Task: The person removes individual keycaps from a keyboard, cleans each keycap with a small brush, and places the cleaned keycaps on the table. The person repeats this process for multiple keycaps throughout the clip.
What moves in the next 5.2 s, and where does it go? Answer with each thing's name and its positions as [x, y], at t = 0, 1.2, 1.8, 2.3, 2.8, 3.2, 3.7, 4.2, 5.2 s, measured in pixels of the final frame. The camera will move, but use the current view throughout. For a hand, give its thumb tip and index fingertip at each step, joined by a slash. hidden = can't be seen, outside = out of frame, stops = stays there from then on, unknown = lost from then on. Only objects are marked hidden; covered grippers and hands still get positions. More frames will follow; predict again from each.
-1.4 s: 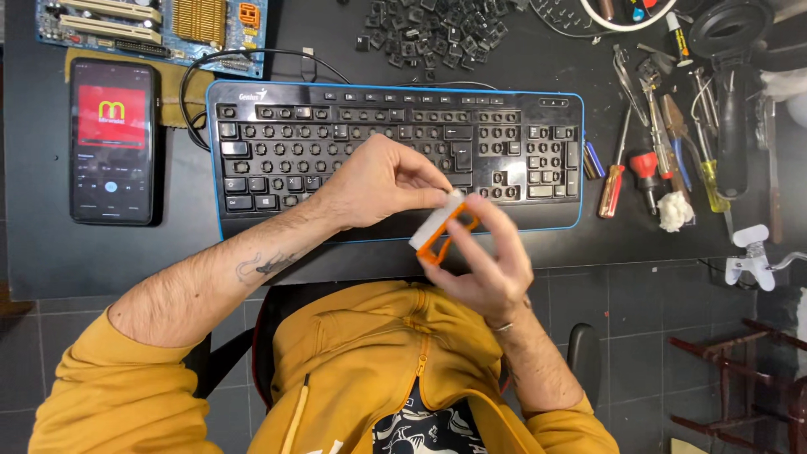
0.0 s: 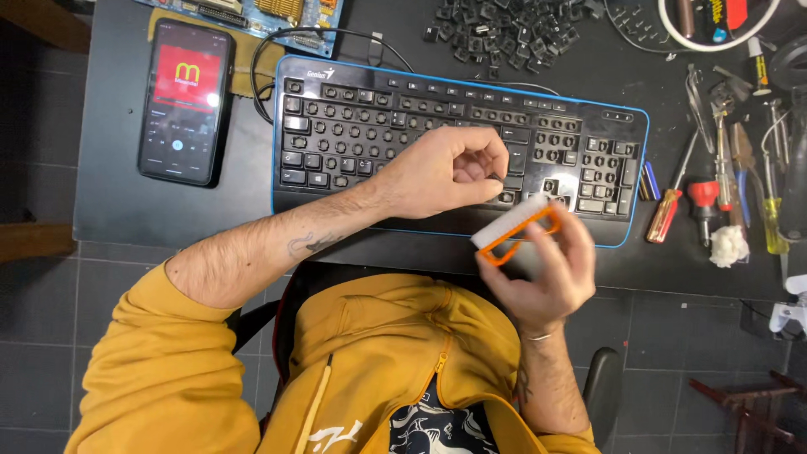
orange brush with white bristles: [517, 231] [547, 235] stops
left hand: [500, 187]/[507, 171] [370, 150]/[360, 128] [354, 143]/[355, 130] [355, 145]/[360, 132] [353, 146]/[356, 135] [347, 147]/[354, 137] [332, 151]/[351, 137] [338, 159]/[352, 137] [323, 140]/[348, 121]
right hand: [476, 249]/[529, 224] [514, 247]/[563, 231] stops

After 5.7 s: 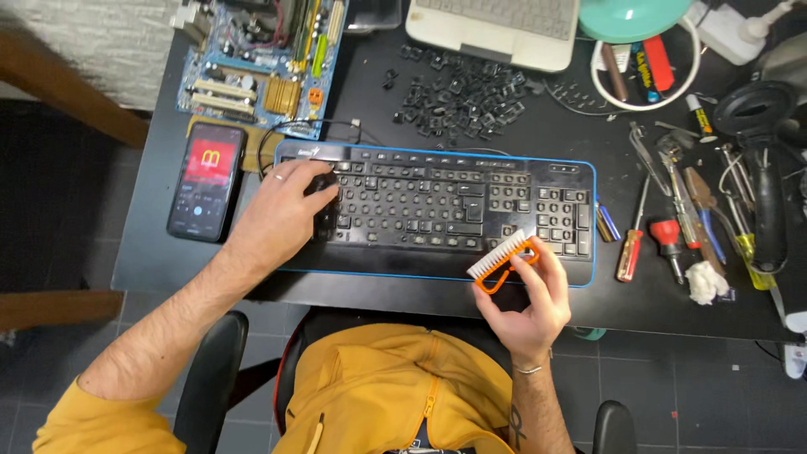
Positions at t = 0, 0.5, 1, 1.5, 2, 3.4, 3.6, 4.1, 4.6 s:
orange brush with white bristles: [504, 261] [501, 262] [502, 261] [503, 261] [495, 262] [432, 272] [439, 267] [463, 267] [441, 267]
small black keycap: hidden hidden hidden hidden [438, 197] [443, 238] [443, 240] [445, 238] [443, 244]
left hand: [317, 191]/[338, 186] [397, 75]/[411, 59] [420, 67]/[431, 67] [445, 55]/[446, 59] [433, 204]/[442, 171] [440, 246]/[446, 220] [443, 250]/[448, 226] [433, 243]/[442, 226] [437, 254]/[449, 236]
right hand: [476, 278]/[515, 256] [476, 280]/[510, 257] [479, 280]/[510, 256] [479, 278]/[511, 256] [471, 280]/[504, 257] [413, 293]/[428, 268] [420, 290]/[438, 265] [441, 287]/[465, 267] [421, 285]/[440, 264]

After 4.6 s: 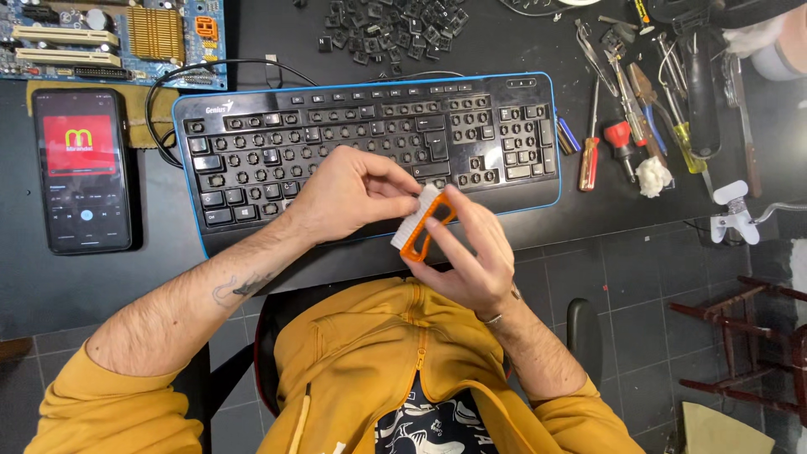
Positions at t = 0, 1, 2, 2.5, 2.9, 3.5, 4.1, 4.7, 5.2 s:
orange brush with white bristles: [424, 223] [454, 205] [439, 204] [429, 216] [447, 206] [447, 218] stops
small black keycap: [419, 197] [423, 182] [423, 187] [419, 192] [426, 195] [345, 170] [258, 167] [251, 168] hidden
left hand: [415, 209]/[424, 186] [417, 186]/[427, 165] [419, 192]/[430, 176] [417, 202]/[416, 183] [423, 197]/[432, 175] [342, 176]/[347, 158] [260, 177]/[256, 160] [252, 173]/[251, 165] [245, 177]/[252, 169]
right hand: [404, 247]/[425, 222] [427, 230]/[459, 201] [415, 234]/[441, 202] [408, 243]/[431, 215] [417, 245]/[448, 211] [425, 244]/[455, 211] stops

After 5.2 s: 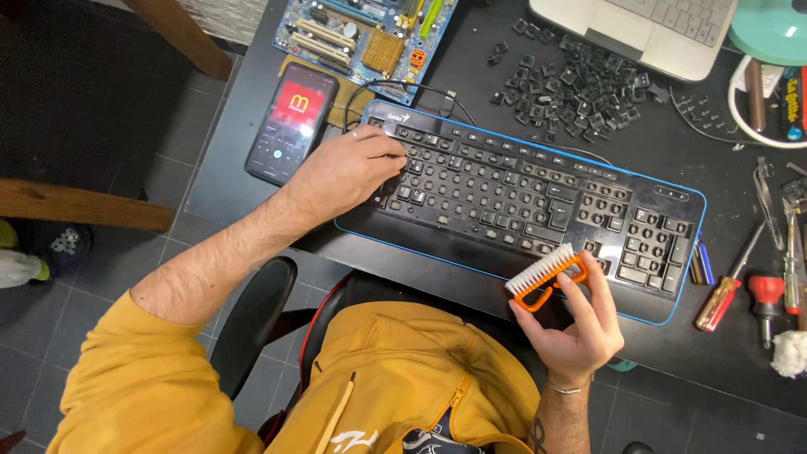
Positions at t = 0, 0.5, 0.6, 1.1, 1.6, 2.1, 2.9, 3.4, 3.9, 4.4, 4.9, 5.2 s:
orange brush with white bristles: [547, 277] [547, 277] [547, 276] [550, 277] [552, 277] [552, 278] [552, 277] [549, 276] [551, 274] [556, 273] [573, 268] [569, 268]
long black space bar keycap: hidden hidden hidden hidden hidden hidden hidden hidden [578, 41] [574, 135] [567, 191] [559, 211]
left hand: [395, 169]/[402, 165] [396, 173]/[403, 165] [403, 175]/[405, 163] [427, 214]/[422, 164] [431, 210]/[425, 167] [518, 138]/[512, 88] [551, 55]/[544, 51] [558, 59]/[553, 48] [556, 44]/[559, 31] [543, 135]/[537, 123] [541, 196]/[551, 172] [544, 206]/[558, 167]
right hand: [516, 293]/[560, 279] [515, 293]/[561, 277] [515, 293]/[561, 277] [516, 294]/[564, 274] [518, 293]/[566, 274] [518, 294]/[564, 277] [520, 295]/[565, 278] [518, 294]/[563, 276] [519, 292]/[563, 275] [522, 289]/[569, 271] [536, 279]/[583, 269] [534, 277]/[581, 267]

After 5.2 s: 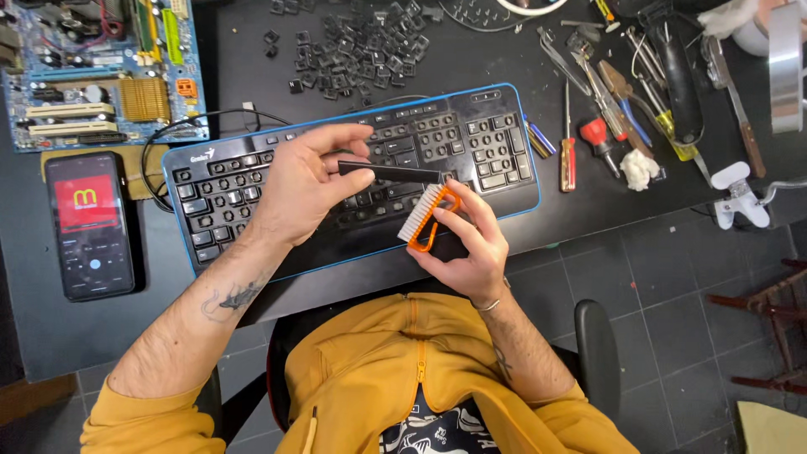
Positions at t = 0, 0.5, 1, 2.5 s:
orange brush with white bristles: [429, 216] [434, 216] [401, 236] [420, 228]
long black space bar keycap: [390, 173] [407, 185] [402, 193] [378, 212]
left hand: [374, 175]/[367, 134] [391, 209]/[399, 177] [390, 223]/[409, 182] [392, 215]/[391, 219]
right hand: [408, 239]/[435, 210] [410, 240]/[440, 212] [388, 262]/[395, 232] [412, 256]/[428, 205]

